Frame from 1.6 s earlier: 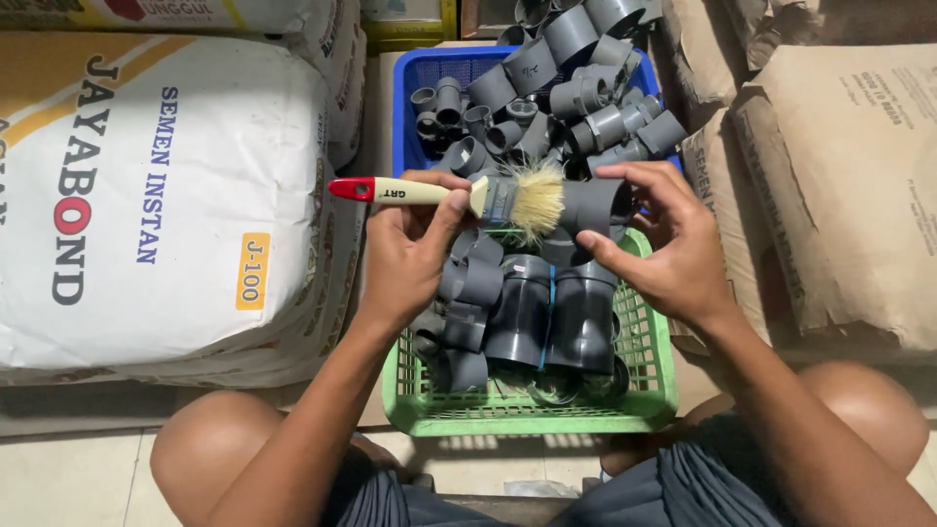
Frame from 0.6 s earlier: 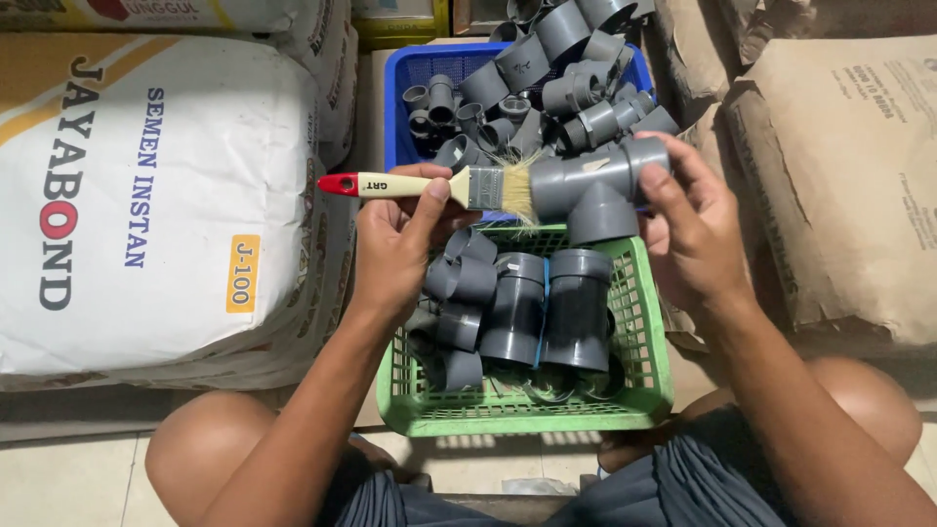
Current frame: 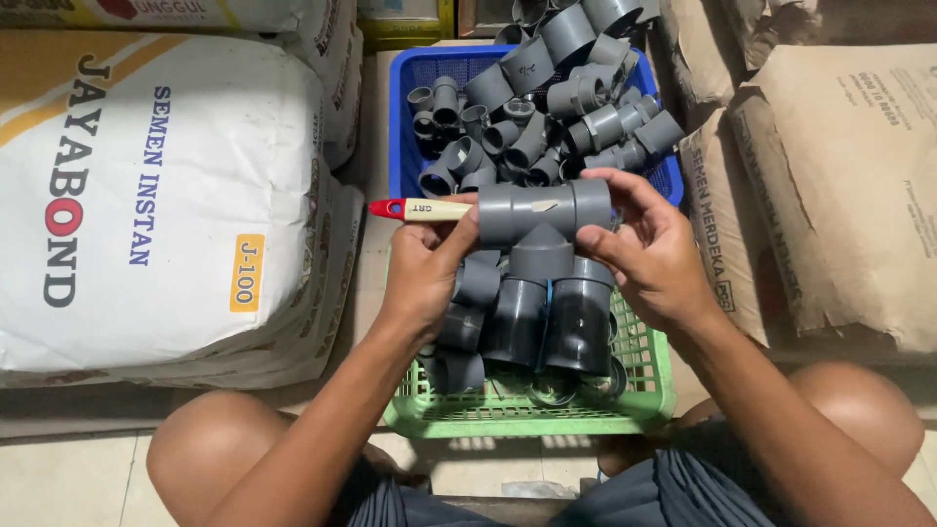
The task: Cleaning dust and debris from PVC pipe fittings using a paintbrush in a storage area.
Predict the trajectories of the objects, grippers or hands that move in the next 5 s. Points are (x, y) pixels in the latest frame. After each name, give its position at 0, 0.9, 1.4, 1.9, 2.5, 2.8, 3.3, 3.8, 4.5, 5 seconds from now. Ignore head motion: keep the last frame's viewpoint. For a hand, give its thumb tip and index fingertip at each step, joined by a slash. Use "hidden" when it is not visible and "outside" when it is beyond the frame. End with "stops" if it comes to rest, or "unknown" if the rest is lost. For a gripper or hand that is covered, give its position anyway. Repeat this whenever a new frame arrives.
paintbrush with red-tipped cream handle: (457, 211) (461, 213) (424, 173) (451, 198) (450, 199) (442, 192) (455, 206) (458, 211) (526, 281) (545, 282)
gray PVC tee fitting: (543, 220) (565, 209) (613, 175) (585, 210) (578, 226) (572, 227) (586, 219) (581, 194) (555, 287) (523, 269)
left hand: (482, 210)/(483, 196) (487, 209)/(488, 196) (405, 168)/(417, 156) (459, 193)/(465, 180) (455, 191)/(465, 180) (451, 189)/(459, 177) (469, 210)/(480, 196) (447, 195)/(479, 196) (540, 270)/(554, 266) (517, 255)/(539, 235)
right hand: (575, 229)/(589, 167) (599, 209)/(626, 184) (649, 183)/(662, 125) (568, 239)/(603, 161) (565, 256)/(570, 200) (568, 255)/(562, 207) (574, 242)/(576, 194) (594, 224)/(621, 154) (546, 244)/(525, 219) (554, 229)/(542, 247)

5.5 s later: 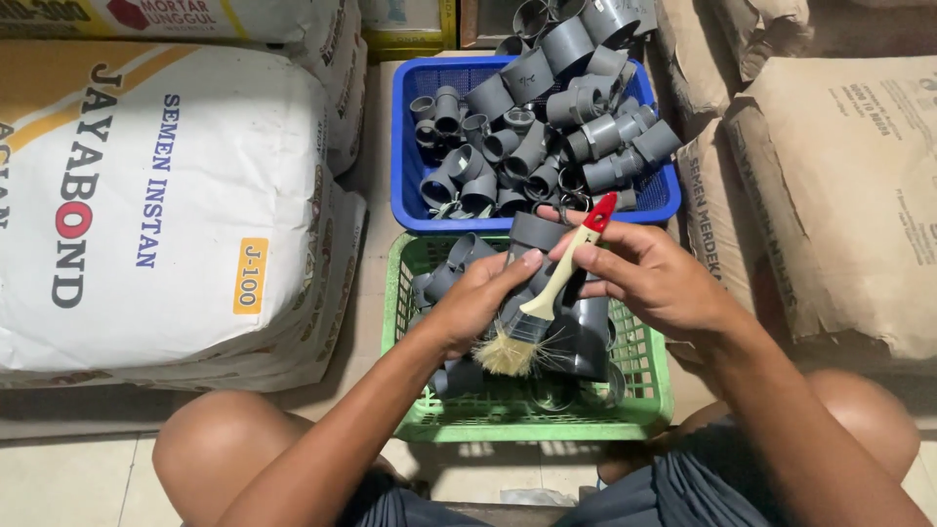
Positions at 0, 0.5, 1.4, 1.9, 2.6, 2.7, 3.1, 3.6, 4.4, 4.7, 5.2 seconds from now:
paintbrush with red-tipped cream handle: (549, 293) (596, 218) (622, 214) (620, 240) (609, 224) (614, 246) (606, 231) (651, 246) (643, 215) (642, 221) (637, 190)
gray PVC tee fitting: (529, 263) (492, 243) (495, 240) (495, 237) (497, 247) (500, 237) (499, 240) (510, 243) (495, 237) (486, 233) (506, 245)
left hand: (530, 260)/(543, 275) (492, 227)/(512, 238) (508, 260)/(483, 206) (475, 223)/(492, 228) (479, 224)/(497, 225) (477, 221)/(499, 225) (495, 235)/(511, 232) (525, 271)/(503, 224) (490, 226)/(506, 222) (474, 213)/(504, 218) (497, 233)/(513, 226)
right hand: (574, 248)/(554, 250) (616, 239)/(606, 215) (662, 218)/(645, 204) (660, 222)/(635, 223) (645, 228)/(626, 218) (645, 231)/(626, 231) (641, 227)/(621, 226) (686, 207)/(666, 227) (686, 199)/(664, 200) (688, 199)/(659, 207) (685, 199)/(663, 181)

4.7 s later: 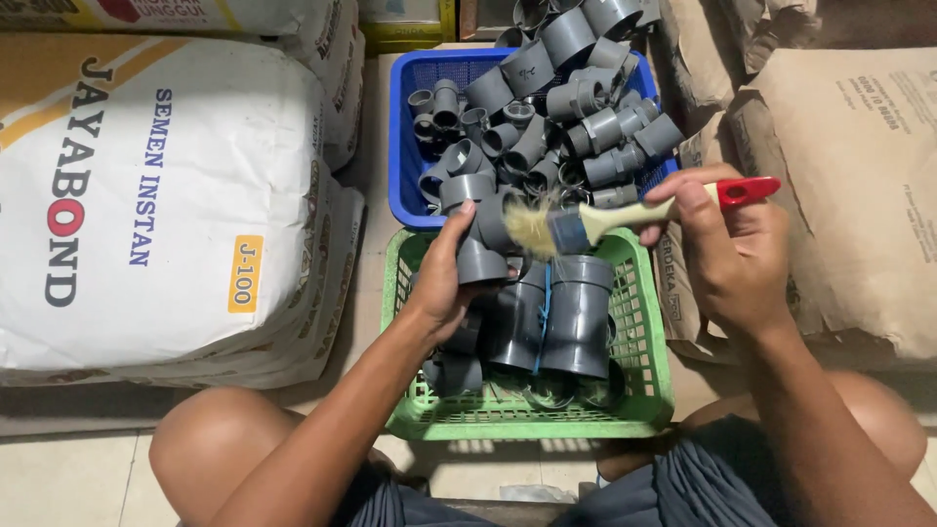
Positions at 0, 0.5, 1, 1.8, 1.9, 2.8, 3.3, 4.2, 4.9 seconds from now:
paintbrush with red-tipped cream handle: (638, 214) (634, 182) (607, 203) (610, 247) (608, 215) (600, 211) (603, 204) (626, 235) (619, 245)
gray PVC tee fitting: (480, 227) (500, 240) (497, 241) (500, 239) (499, 248) (496, 245) (499, 228) (485, 242) (492, 265)
left hand: (467, 207)/(498, 212) (491, 228)/(508, 220) (477, 220)/(505, 219) (472, 216)/(501, 210) (474, 218)/(509, 215) (472, 215)/(501, 212) (481, 215)/(494, 200) (495, 254)/(488, 225) (510, 281)/(503, 248)
right hand: (686, 191)/(657, 199) (683, 191)/(660, 173) (644, 213)/(628, 197) (650, 213)/(621, 229) (650, 208)/(624, 202) (639, 211)/(617, 203) (638, 241)/(620, 207) (668, 265)/(630, 236) (664, 250)/(633, 243)

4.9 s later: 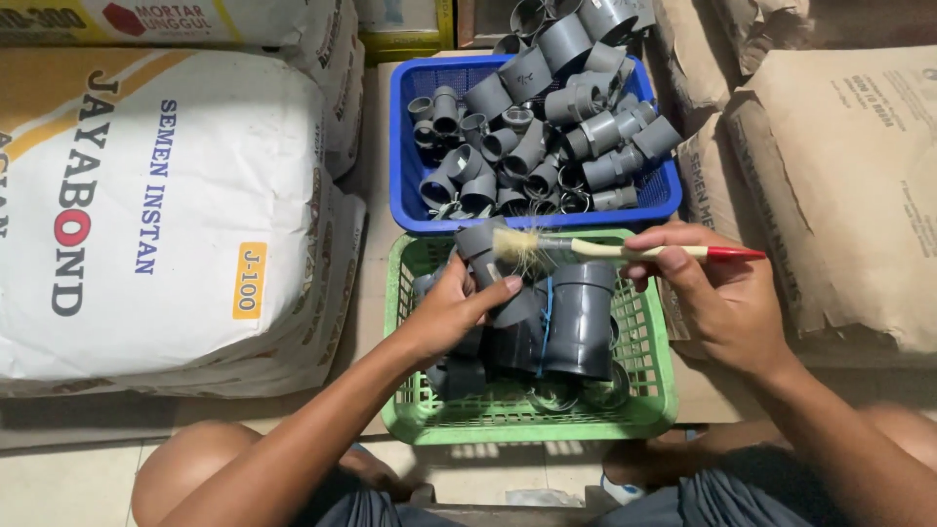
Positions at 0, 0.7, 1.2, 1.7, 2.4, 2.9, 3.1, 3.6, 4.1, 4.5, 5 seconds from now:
paintbrush with red-tipped cream handle: (618, 250) (626, 241) (611, 254) (598, 260) (629, 211) (591, 256) (590, 263) (600, 238) (604, 247) (597, 238) (592, 238)
gray PVC tee fitting: (493, 271) (494, 270) (491, 273) (500, 281) (507, 254) (495, 260) (499, 265) (504, 277) (473, 266) (488, 267) (501, 272)
left hand: (511, 286)/(504, 254) (508, 300)/(496, 244) (493, 300)/(486, 237) (492, 305)/(489, 243) (512, 284)/(494, 243) (499, 265)/(494, 250) (499, 284)/(492, 246) (491, 262)/(481, 243) (450, 221)/(498, 241) (469, 247)/(493, 246) (509, 301)/(497, 249)
right hand: (662, 255)/(631, 248) (667, 246)/(641, 237) (647, 252)/(620, 251) (623, 258)/(600, 250) (666, 235)/(638, 207) (618, 273)/(594, 263) (616, 270)/(593, 267) (626, 254)/(601, 242) (640, 249)/(610, 247) (634, 260)/(603, 246) (621, 261)/(596, 242)

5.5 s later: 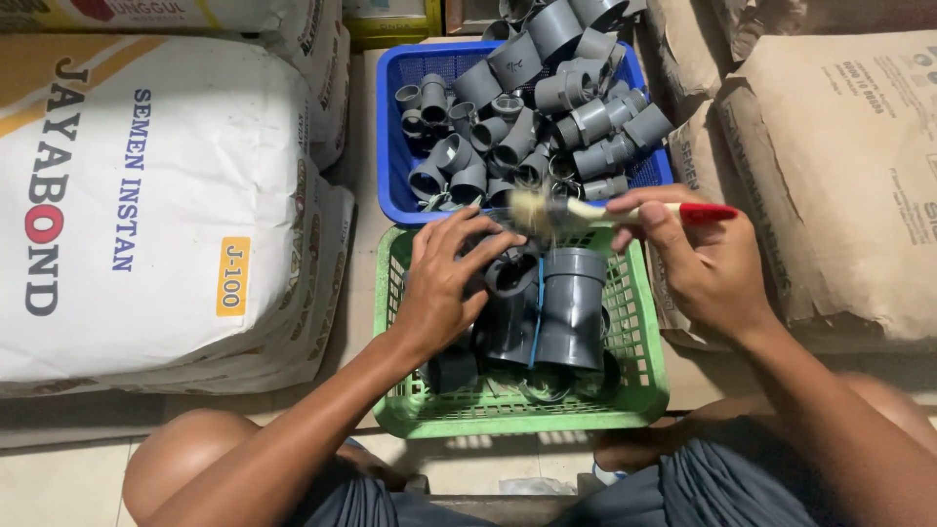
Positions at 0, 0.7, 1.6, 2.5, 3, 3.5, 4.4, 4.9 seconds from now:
paintbrush with red-tipped cream handle: (615, 214) (626, 211) (599, 225) (592, 241) (587, 265) (609, 234) (579, 222) (590, 222)
gray PVC tee fitting: (501, 266) (509, 275) (476, 251) (476, 253) (484, 234) (463, 209) (446, 198) (451, 192)
left hand: (471, 291)/(517, 239) (502, 284)/(548, 277) (475, 229)/(475, 225) (477, 223)/(484, 237) (473, 213)/(476, 222) (452, 195)/(469, 212) (435, 198)/(445, 202) (440, 194)/(438, 193)
right hand: (644, 212)/(613, 208) (664, 198)/(625, 204) (646, 204)/(611, 203) (609, 232)/(583, 229) (614, 251)/(587, 255) (626, 241)/(607, 231) (599, 231)/(587, 213) (624, 218)/(602, 210)

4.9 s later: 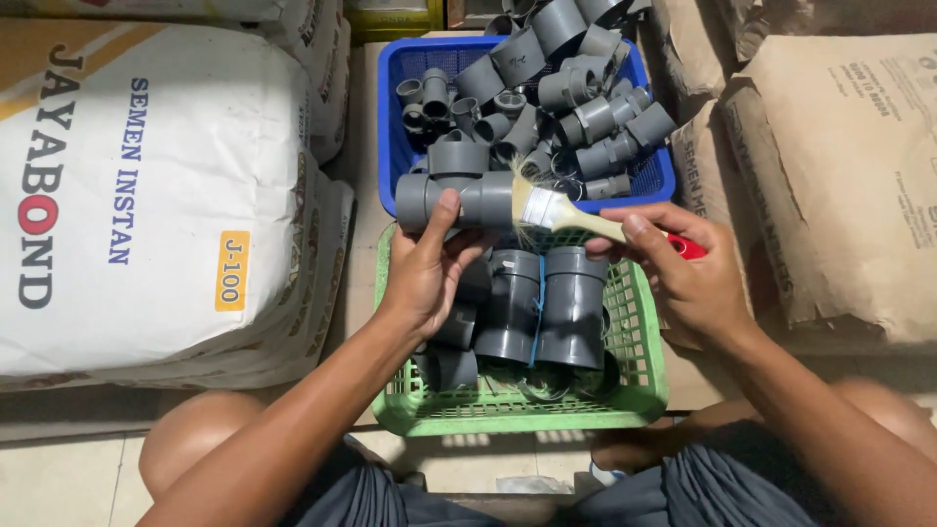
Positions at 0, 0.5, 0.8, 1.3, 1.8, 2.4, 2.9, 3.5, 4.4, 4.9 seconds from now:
paintbrush with red-tipped cream handle: (597, 224) (572, 237) (560, 254) (555, 250) (622, 208) (608, 232) (650, 192) (627, 225) (609, 245) (586, 267)
gray PVC tee fitting: (457, 192) (480, 211) (481, 217) (471, 204) (452, 194) (517, 253) (495, 240) (499, 255) (490, 233) (536, 305)
left hand: (446, 194)/(444, 193) (470, 207)/(460, 210) (477, 214)/(456, 212) (464, 199)/(446, 203) (451, 207)/(430, 192) (527, 291)/(510, 222) (511, 266)/(483, 206) (505, 287)/(502, 216) (493, 225)/(481, 226) (529, 323)/(539, 289)
right hand: (632, 221)/(609, 213) (600, 242)/(585, 224) (585, 267)/(552, 261) (580, 266)/(553, 258) (653, 207)/(639, 196) (642, 209)/(617, 219) (725, 160)/(690, 172) (654, 217)/(627, 214) (628, 229)/(608, 233) (590, 242)/(587, 247)

